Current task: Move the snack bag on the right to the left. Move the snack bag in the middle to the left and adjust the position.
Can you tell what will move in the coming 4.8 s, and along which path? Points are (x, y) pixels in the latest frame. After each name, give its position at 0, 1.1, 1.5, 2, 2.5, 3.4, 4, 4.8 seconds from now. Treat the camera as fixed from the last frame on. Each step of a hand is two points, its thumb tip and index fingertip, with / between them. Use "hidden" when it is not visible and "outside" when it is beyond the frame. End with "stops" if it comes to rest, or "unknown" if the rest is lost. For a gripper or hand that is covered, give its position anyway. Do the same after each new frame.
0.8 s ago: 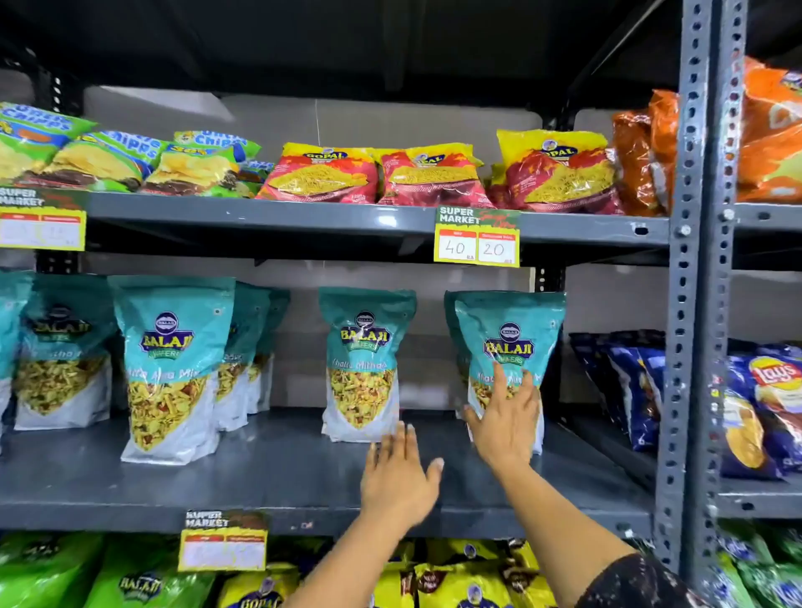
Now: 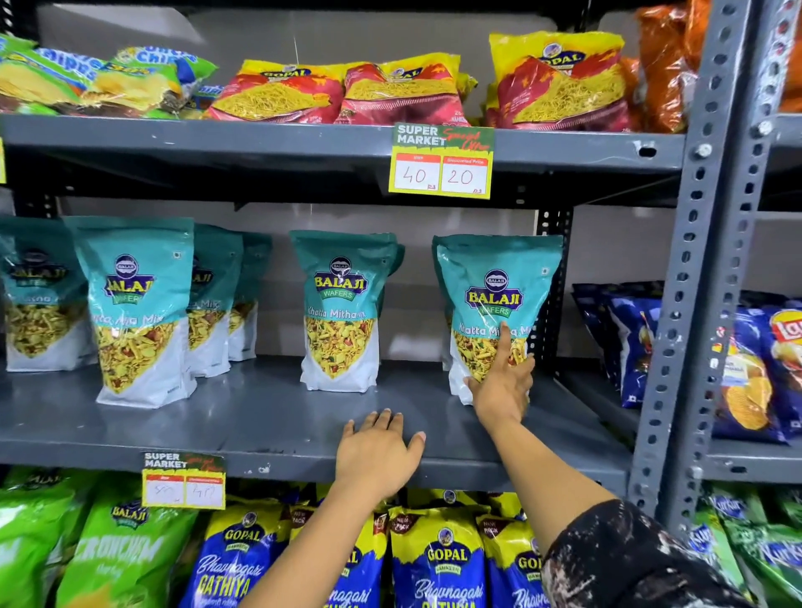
teal Balaji snack bag: (494, 320) (509, 333) (517, 337) stops
teal Balaji snack bag: (342, 311) (342, 311) (342, 311) (342, 311) (341, 308) (322, 324) (308, 332) (321, 326)
left hand: (418, 430)/(398, 408) (418, 430)/(397, 412) (366, 421)/(345, 403) (287, 416)/(280, 394) (286, 415)/(277, 394) (255, 414)/(264, 394) stops
right hand: (474, 380)/(507, 324) (481, 415)/(530, 344) (421, 386)/(468, 322) (302, 369)/(329, 311) (304, 374)/(336, 312) (282, 409)/(320, 332) (256, 434)/(303, 348) (270, 419)/(288, 347)

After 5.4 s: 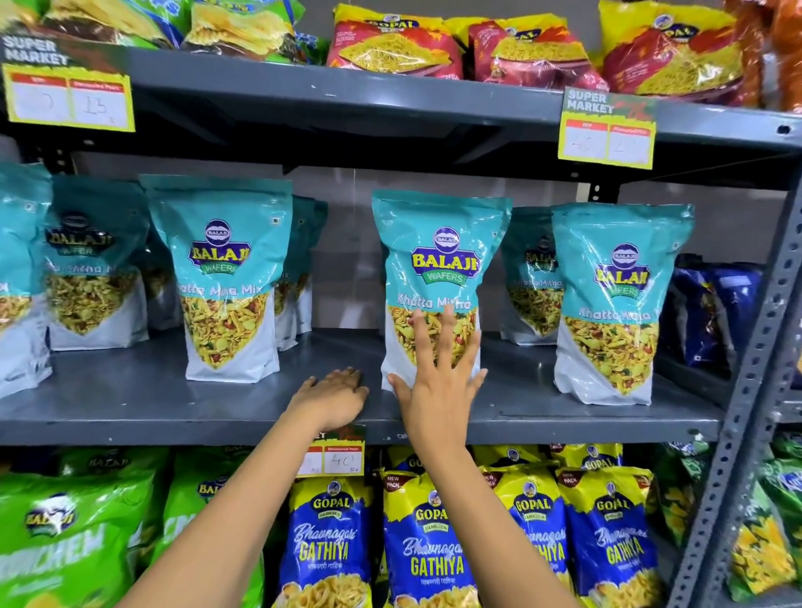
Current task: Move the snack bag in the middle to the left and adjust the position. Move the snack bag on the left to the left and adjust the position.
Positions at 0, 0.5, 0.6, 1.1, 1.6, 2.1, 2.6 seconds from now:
teal Balaji snack bag: (223, 278) (223, 278) (223, 278) (222, 282) (214, 282) (202, 284) (206, 286)
left hand: (365, 385)/(358, 367) (213, 406)/(223, 405) (180, 401)/(196, 393) (151, 390)/(166, 374) (143, 389)/(163, 372) stops
right hand: (390, 376)/(421, 311) (193, 357)/(217, 285) (167, 356)/(191, 282) (192, 357)/(196, 282) (197, 363)/(190, 286) (178, 371)/(173, 291) (192, 375)/(176, 292)

